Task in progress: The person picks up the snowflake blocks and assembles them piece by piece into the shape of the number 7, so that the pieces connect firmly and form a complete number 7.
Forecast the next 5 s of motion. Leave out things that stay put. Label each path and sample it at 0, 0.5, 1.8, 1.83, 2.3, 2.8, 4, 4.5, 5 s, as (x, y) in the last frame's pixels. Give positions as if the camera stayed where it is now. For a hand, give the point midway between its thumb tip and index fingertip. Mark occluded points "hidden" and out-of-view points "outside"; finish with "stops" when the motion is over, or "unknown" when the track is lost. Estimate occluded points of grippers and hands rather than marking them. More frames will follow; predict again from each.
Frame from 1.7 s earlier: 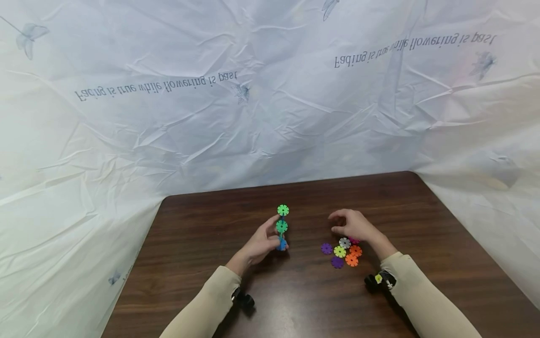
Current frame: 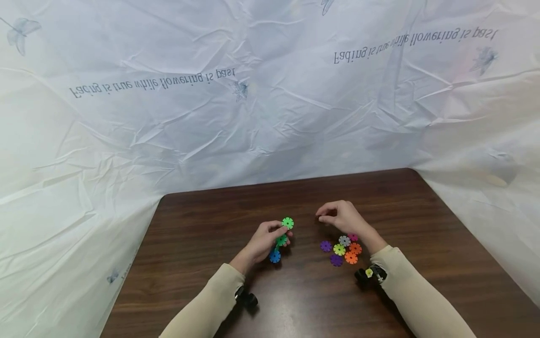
brown snowflake block: (319, 219) (310, 218) (297, 221) (297, 221) (295, 222) stops
left hand: (291, 229) (293, 233) (294, 236) stops
right hand: (320, 219) (312, 217) (300, 220) (300, 220) (298, 222) (297, 221) (299, 225) stops

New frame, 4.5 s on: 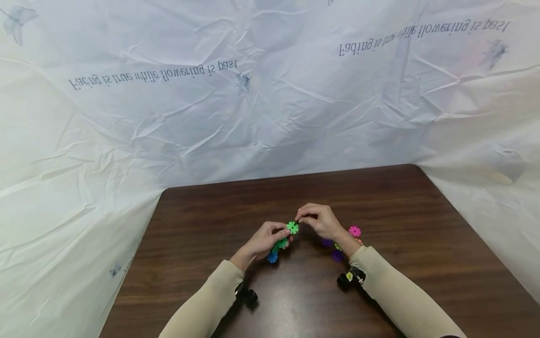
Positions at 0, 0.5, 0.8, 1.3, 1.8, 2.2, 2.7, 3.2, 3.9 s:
right hand: (300, 221) (300, 222) (302, 219) (311, 210) (321, 209) (329, 210) (337, 216) (342, 220) (345, 224)

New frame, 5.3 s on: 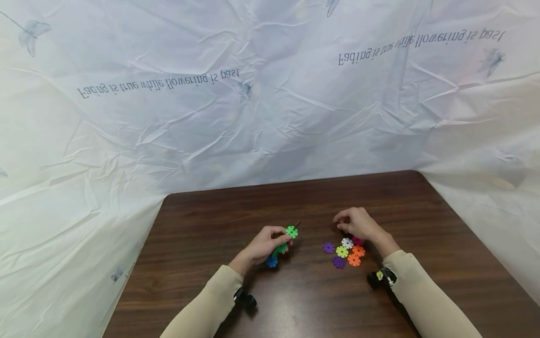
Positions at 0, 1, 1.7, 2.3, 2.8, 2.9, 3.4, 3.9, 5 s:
brown snowflake block: (337, 225) (323, 219) (316, 217) (308, 217) (303, 217) stops
right hand: (339, 226) (322, 217) (316, 215) (308, 215) (306, 216) (306, 216) (304, 220) (306, 219) (319, 215)

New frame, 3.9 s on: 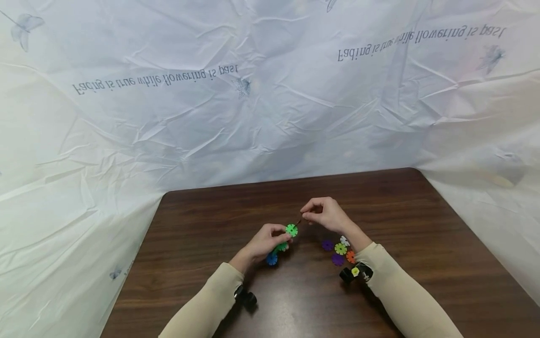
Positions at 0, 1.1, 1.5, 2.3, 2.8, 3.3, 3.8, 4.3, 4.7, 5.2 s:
brown snowflake block: (303, 217) (300, 215) (296, 217) (290, 218) stops
purple snowflake block: (327, 245) (327, 245) (327, 245) (327, 245) (327, 245) (327, 244) (327, 244) (326, 242) (325, 242) (319, 234)
left hand: (294, 238) (293, 236) (294, 236) (292, 230) (292, 228) stops
right hand: (305, 217) (317, 212) (320, 217) (318, 233) (321, 239) (324, 245) (327, 247) (325, 244) (327, 246) (319, 233)

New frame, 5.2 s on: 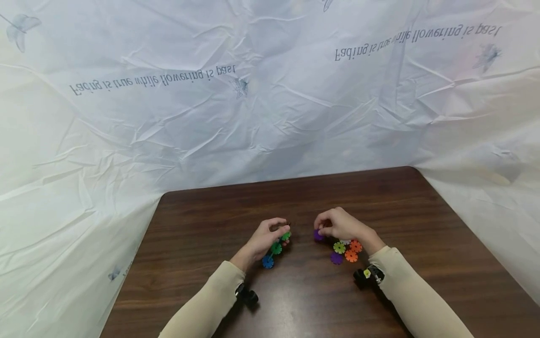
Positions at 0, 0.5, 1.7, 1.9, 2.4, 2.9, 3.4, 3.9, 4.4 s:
purple snowflake block: (319, 235) (311, 225) (302, 218) (301, 218) (299, 218) (299, 219) (298, 221) stops
right hand: (319, 233) (313, 223) (305, 216) (304, 216) (303, 217) (302, 218) (301, 219) stops

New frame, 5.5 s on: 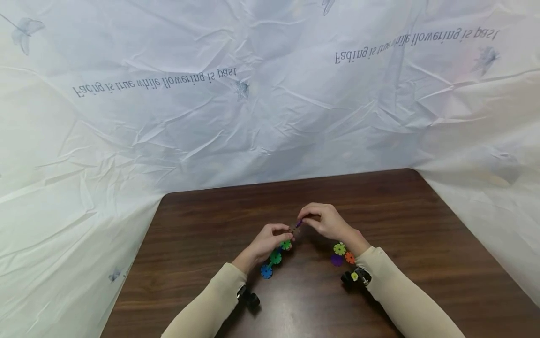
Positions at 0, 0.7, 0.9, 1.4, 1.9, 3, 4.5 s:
right hand: (302, 222) (314, 225) (317, 228) (321, 236) (325, 243) (330, 262) (329, 258)

